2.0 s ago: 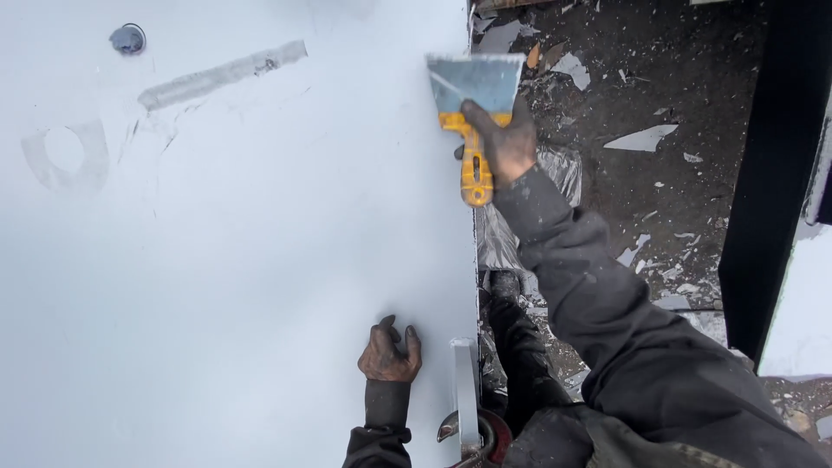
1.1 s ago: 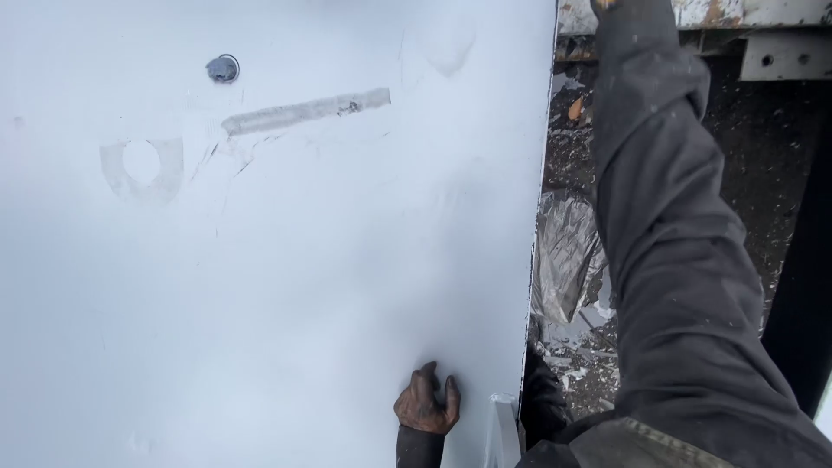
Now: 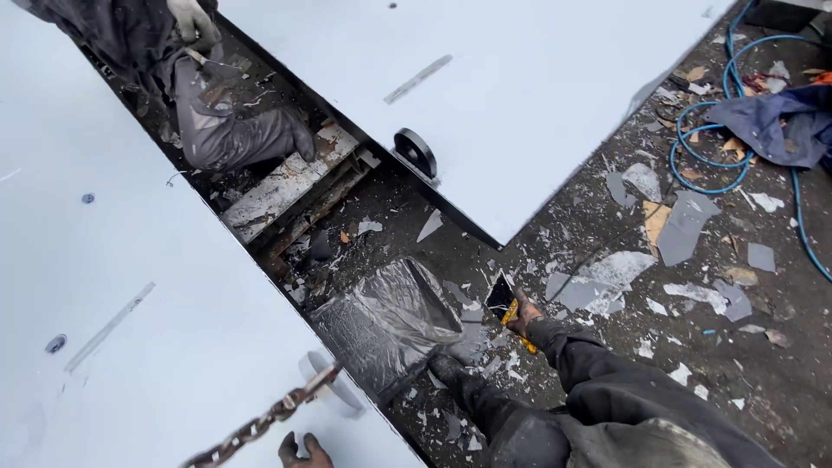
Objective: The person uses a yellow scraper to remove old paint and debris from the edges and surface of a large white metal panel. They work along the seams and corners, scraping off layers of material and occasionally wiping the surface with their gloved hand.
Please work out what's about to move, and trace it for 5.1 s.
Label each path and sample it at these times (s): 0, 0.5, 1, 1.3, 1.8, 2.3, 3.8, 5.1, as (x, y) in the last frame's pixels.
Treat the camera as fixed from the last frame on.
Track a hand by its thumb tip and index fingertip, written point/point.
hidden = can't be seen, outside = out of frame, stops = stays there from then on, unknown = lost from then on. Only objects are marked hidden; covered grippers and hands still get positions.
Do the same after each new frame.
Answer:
yellow-handled scraper: (508, 308) (541, 345) (505, 337) (510, 344) (383, 457) outside outside outside
right hand: (499, 326)/(509, 287) (531, 328)/(531, 313) (512, 344)/(512, 334) (513, 360)/(515, 336) outside/(395, 447) outside outside outside

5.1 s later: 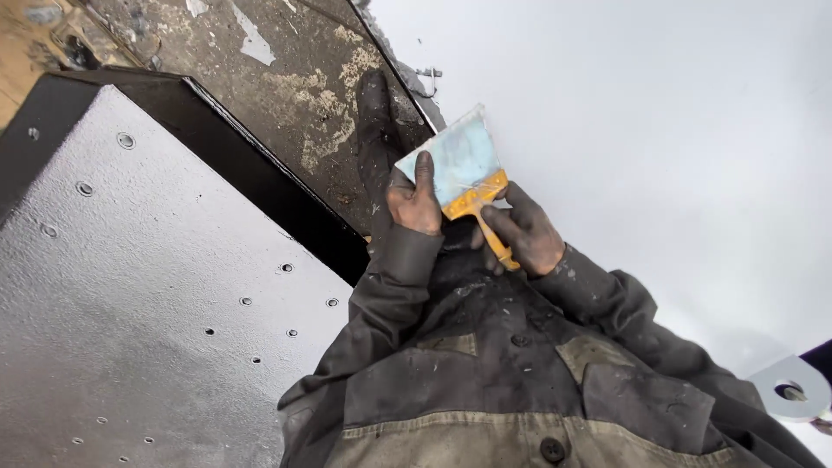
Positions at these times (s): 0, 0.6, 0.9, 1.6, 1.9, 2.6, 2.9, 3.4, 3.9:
yellow-handled scraper: (468, 185) (433, 119) outside outside outside outside outside outside outside
left hand: (416, 161)/(404, 153) (387, 79)/(384, 91) outside outside outside outside outside outside outside
right hand: (485, 204)/(488, 197) (450, 131)/(449, 122) (406, 15)/(410, 18) outside outside outside outside outside outside

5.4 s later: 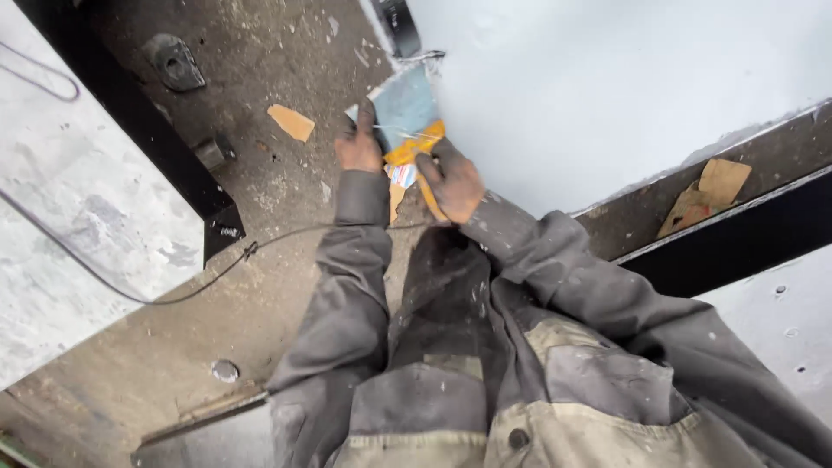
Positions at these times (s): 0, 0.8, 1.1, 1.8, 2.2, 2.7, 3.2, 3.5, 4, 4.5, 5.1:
yellow-handled scraper: (408, 133) (439, 195) (443, 198) (436, 187) (408, 120) (432, 178) (455, 187) (416, 161) (559, 252) (507, 328) (414, 243)
left hand: (371, 102)/(358, 111) (413, 155)/(407, 156) (409, 165)/(407, 172) (411, 142)/(406, 141) (369, 91)/(354, 118) (405, 144)/(399, 157) (425, 141)/(418, 132) (381, 114)/(356, 117) (503, 95)/(515, 29) (409, 289)/(431, 285) (180, 113)/(185, 109)
right hand: (420, 162)/(437, 170) (444, 225)/(442, 236) (444, 228)/(443, 243) (446, 203)/(445, 214) (408, 148)/(412, 166) (437, 204)/(438, 222) (453, 205)/(456, 222) (411, 177)/(419, 191) (518, 276)/(546, 275) (464, 347)/(488, 336) (415, 275)/(434, 260)

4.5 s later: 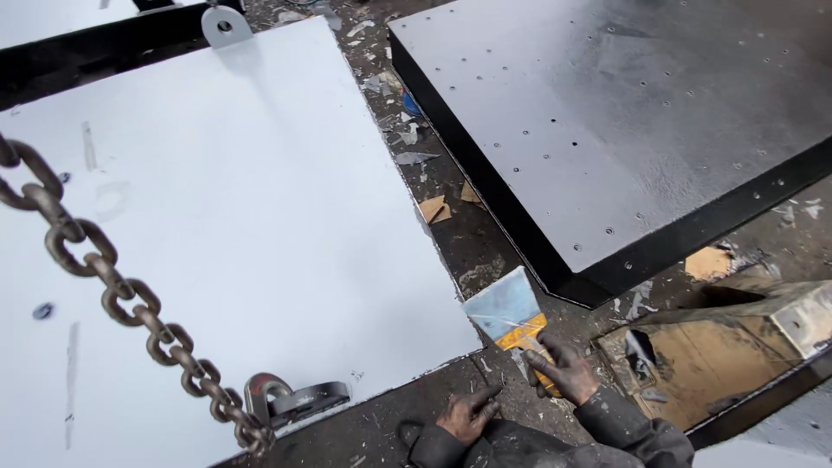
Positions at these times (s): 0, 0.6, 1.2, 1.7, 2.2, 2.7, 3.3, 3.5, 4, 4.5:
yellow-handled scraper: (516, 324) (453, 395) (389, 403) (380, 457) (408, 430) (418, 387) (410, 387) (442, 363) (412, 368) (404, 369)
left hand: (493, 403)/(495, 385) outside outside outside (382, 459)/(386, 456) (389, 414)/(396, 408) (376, 406)/(383, 403) (408, 387)/(418, 389) (388, 394)/(395, 397) (376, 389)/(386, 395)
right hand: (531, 356)/(533, 338) (474, 394)/(468, 380) (405, 405)/(411, 408) (399, 459)/(406, 457) (420, 432)/(426, 432) (424, 393)/(429, 392) (418, 379)/(421, 372) (449, 361)/(457, 366) (420, 362)/(424, 357) (415, 364)/(420, 357)

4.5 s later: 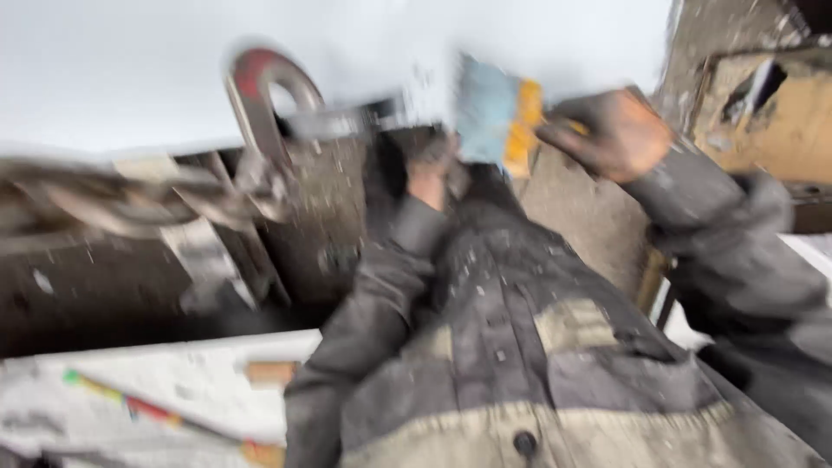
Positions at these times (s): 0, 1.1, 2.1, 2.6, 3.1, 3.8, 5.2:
yellow-handled scraper: (512, 122) (414, 198) (4, 267) (121, 187) outside outside outside
left hand: (453, 134)/(465, 145) (378, 193)/(388, 188) (9, 262)/(34, 257) (137, 197)/(178, 197) outside/(12, 217) outside outside
right hand: (545, 131)/(552, 113) (420, 215)/(432, 215) outside (85, 217)/(63, 158) outside outside outside

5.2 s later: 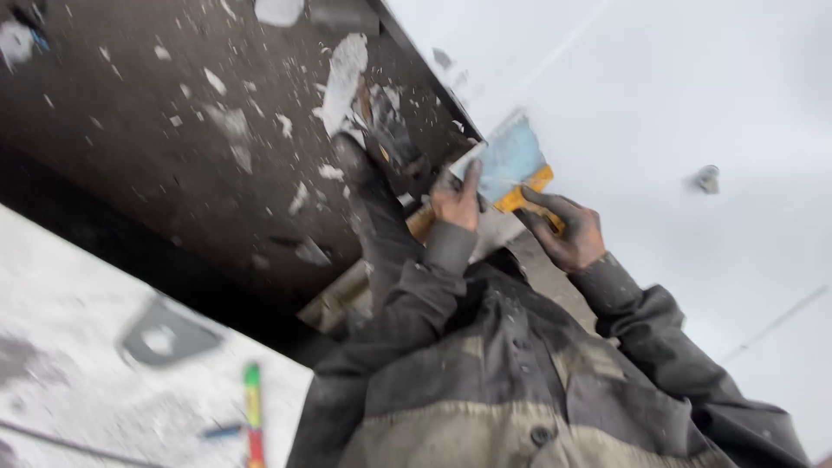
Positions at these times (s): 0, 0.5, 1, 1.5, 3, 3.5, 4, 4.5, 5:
yellow-handled scraper: (517, 179) (505, 158) (533, 137) outside outside outside outside outside hidden
left hand: (472, 182)/(458, 185) (464, 141)/(458, 156) (492, 135)/(473, 153) outside/(319, 4) outside outside outside outside unknown
right hand: (521, 234)/(523, 209) (512, 180)/(519, 139) (544, 156)/(547, 140) outside outside outside outside outside unknown

